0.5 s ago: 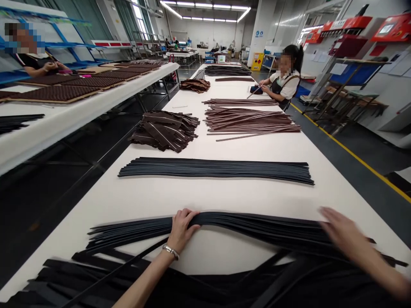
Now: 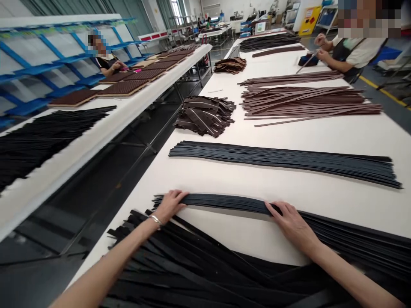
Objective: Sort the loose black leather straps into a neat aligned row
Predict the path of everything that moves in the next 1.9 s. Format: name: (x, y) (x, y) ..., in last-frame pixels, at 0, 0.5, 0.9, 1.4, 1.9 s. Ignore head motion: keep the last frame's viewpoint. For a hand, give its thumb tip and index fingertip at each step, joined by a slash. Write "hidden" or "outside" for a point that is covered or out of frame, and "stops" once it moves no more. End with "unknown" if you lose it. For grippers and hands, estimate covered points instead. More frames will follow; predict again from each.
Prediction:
bundle of black leather straps: (305, 222) (303, 224) (263, 199) (242, 186) (230, 183)
left hand: (183, 204)/(187, 194) (221, 210)/(221, 188) (218, 198)/(225, 186) (218, 191)/(224, 179) (215, 187)/(222, 176)
right hand: (276, 217)/(266, 203) (273, 217)/(265, 203) (343, 221)/(336, 203) (385, 220)/(376, 202) (382, 240)/(391, 251)

